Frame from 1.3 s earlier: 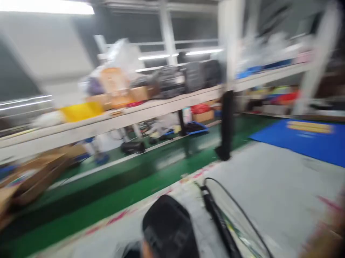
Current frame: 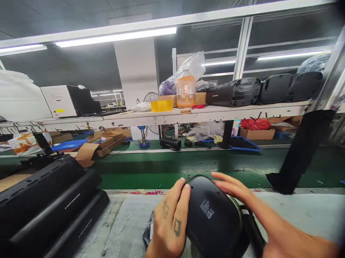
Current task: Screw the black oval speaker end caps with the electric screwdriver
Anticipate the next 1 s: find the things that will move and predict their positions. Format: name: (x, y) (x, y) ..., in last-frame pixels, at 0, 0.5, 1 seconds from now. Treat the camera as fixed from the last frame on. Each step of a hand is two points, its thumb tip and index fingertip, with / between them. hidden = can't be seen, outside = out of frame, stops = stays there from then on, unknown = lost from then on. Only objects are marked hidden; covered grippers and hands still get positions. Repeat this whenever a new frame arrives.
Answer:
black oval speaker with end cap: (214, 217) (230, 233) (219, 224)
left hand: (179, 208)/(189, 187) outside/(177, 203) unknown
right hand: outside/(215, 188) outside/(216, 205) (233, 257)/(204, 203)

